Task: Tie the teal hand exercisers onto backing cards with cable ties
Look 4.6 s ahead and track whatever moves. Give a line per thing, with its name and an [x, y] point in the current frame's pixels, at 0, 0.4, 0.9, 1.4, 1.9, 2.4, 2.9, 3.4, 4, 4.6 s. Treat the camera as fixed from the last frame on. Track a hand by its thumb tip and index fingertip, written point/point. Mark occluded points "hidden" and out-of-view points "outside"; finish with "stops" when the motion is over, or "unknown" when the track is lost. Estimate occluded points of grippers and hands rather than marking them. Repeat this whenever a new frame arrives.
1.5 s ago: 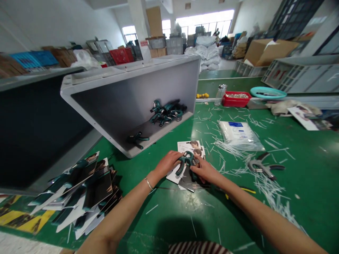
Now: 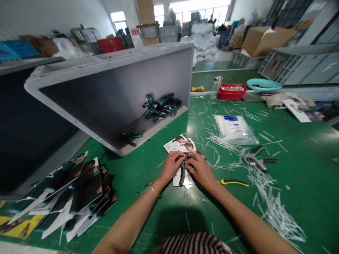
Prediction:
teal hand exerciser: [185, 165] [187, 165] [186, 165] [187, 166] [187, 165] [187, 165] [187, 165] [186, 156] [184, 158] [184, 158]
printed backing card: [184, 175] [184, 175] [183, 174] [184, 174] [186, 174] [187, 173] [187, 174] [190, 165] [188, 162] [188, 160]
left hand: [185, 158]/[187, 157] [184, 158]/[186, 158] [184, 164]/[189, 159] [185, 160]/[190, 158] [185, 159]/[189, 156] [186, 160]/[190, 157] [185, 156]/[186, 158] [190, 170]/[188, 167] [176, 171]/[178, 171] [179, 172]/[179, 170]
right hand: [189, 166]/[187, 166] [200, 176]/[188, 174] [198, 178]/[188, 173] [191, 171]/[188, 168] [189, 164]/[188, 165] [189, 165]/[188, 167] [189, 161]/[187, 159] [190, 155]/[188, 154] [189, 171]/[190, 173] [185, 171]/[184, 172]

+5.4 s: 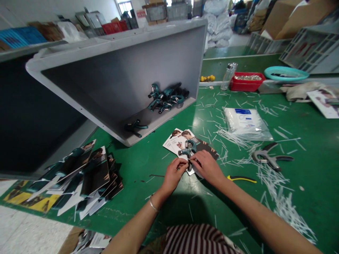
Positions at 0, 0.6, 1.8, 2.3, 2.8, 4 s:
teal hand exerciser: [190, 152] [191, 152] hidden [190, 152] [190, 154] [194, 161]
printed backing card: [194, 155] [195, 155] hidden [196, 153] [196, 155] [193, 163]
yellow-handled cutters: [231, 179] [231, 179] [231, 179] hidden hidden [219, 171]
right hand: [192, 161]/[191, 162] [197, 163]/[198, 165] unknown

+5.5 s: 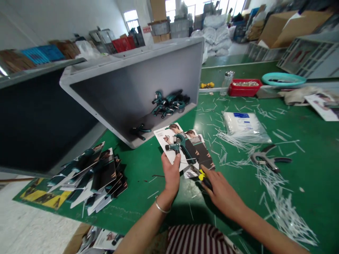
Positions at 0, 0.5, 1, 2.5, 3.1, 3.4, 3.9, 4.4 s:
teal hand exerciser: [181, 147] [185, 149] [144, 174] [140, 178] stops
printed backing card: [177, 147] [179, 148] [144, 180] [141, 176] stops
yellow-handled cutters: [202, 176] [195, 180] hidden [219, 190] stops
printed backing card: [200, 152] [200, 152] [200, 152] [190, 155] [173, 163] [174, 161] [175, 159] [174, 154]
white cable tie: hidden hidden hidden [221, 149] [192, 154] [193, 154] [192, 156] [186, 152]
left hand: [179, 156]/[171, 151] [180, 159]/[171, 152] [144, 172]/[141, 161] [181, 158]/[177, 155] [169, 165]/[167, 161] [171, 164]/[168, 160] [171, 163]/[168, 159] [173, 155]/[173, 155]
right hand: [204, 183]/[201, 168] [192, 184]/[190, 179] unknown

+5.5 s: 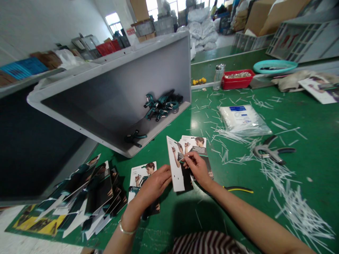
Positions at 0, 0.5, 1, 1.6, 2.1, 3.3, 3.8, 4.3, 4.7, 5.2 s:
printed backing card: [179, 164] [175, 166] [173, 163] [179, 167] [180, 163] [195, 195] [205, 171] [197, 178] [193, 185] [194, 189]
white cable tie: [183, 155] [177, 160] [175, 162] hidden hidden hidden hidden hidden hidden hidden
white cable tie: hidden hidden hidden hidden [227, 126] [193, 168] [205, 151] [197, 155] [190, 158] [189, 168]
left hand: [173, 177]/[180, 174] [175, 169]/[178, 166] [169, 168]/[170, 160] [174, 166]/[171, 159] [169, 171]/[167, 163] [186, 168]/[187, 158] unknown
right hand: [186, 159]/[185, 157] [177, 161]/[178, 164] [177, 169]/[171, 167] [210, 151]/[206, 149] [227, 122]/[226, 124] [197, 164]/[193, 164] [199, 158]/[199, 157] [192, 163]/[193, 162] [191, 164]/[190, 163] [191, 170]/[189, 170]

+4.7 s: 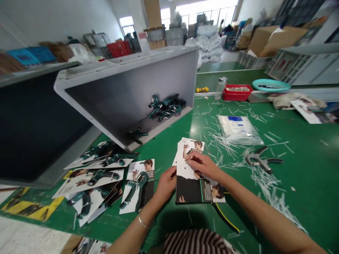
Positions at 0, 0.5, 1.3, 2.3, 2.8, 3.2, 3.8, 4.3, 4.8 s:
printed backing card: [189, 180] [189, 184] [181, 165] [189, 162] [189, 162] [189, 162] [188, 166] stops
teal hand exerciser: [137, 134] [137, 134] [137, 134] [141, 135] [183, 154] [186, 153] [189, 160] stops
white cable tie: [189, 157] [186, 166] [167, 154] [172, 165] hidden hidden hidden hidden hidden
left hand: [183, 175]/[186, 171] [182, 176]/[183, 173] [168, 164]/[164, 162] [146, 135]/[144, 135] [185, 152]/[180, 144] [178, 152]/[180, 148] [191, 153]/[193, 150] [190, 155]/[191, 156] [191, 157]/[192, 157]
right hand: [189, 162]/[188, 162] [188, 168]/[186, 168] [198, 156]/[193, 150] [185, 201]/[178, 199] [193, 156]/[194, 158] [192, 154]/[196, 154] [192, 161]/[191, 162] stops

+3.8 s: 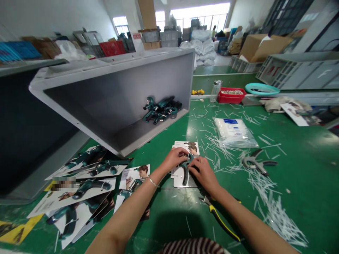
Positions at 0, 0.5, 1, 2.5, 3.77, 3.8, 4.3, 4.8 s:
printed backing card: [186, 173] [187, 172] [188, 172] [186, 173] [189, 167] [189, 167] [195, 164] [194, 163]
left hand: [188, 157]/[190, 154] [187, 160]/[188, 160] [188, 161]/[190, 162] [189, 160]/[190, 163] [191, 180]/[183, 168] [193, 180]/[184, 168] [187, 172]/[185, 168] [179, 170]/[177, 166]
right hand: [189, 166]/[188, 167] [189, 164]/[189, 167] [189, 166]/[189, 168] [191, 164]/[190, 163] [195, 171]/[194, 173] [195, 171]/[195, 173] [192, 173]/[194, 173] [186, 171]/[187, 169]

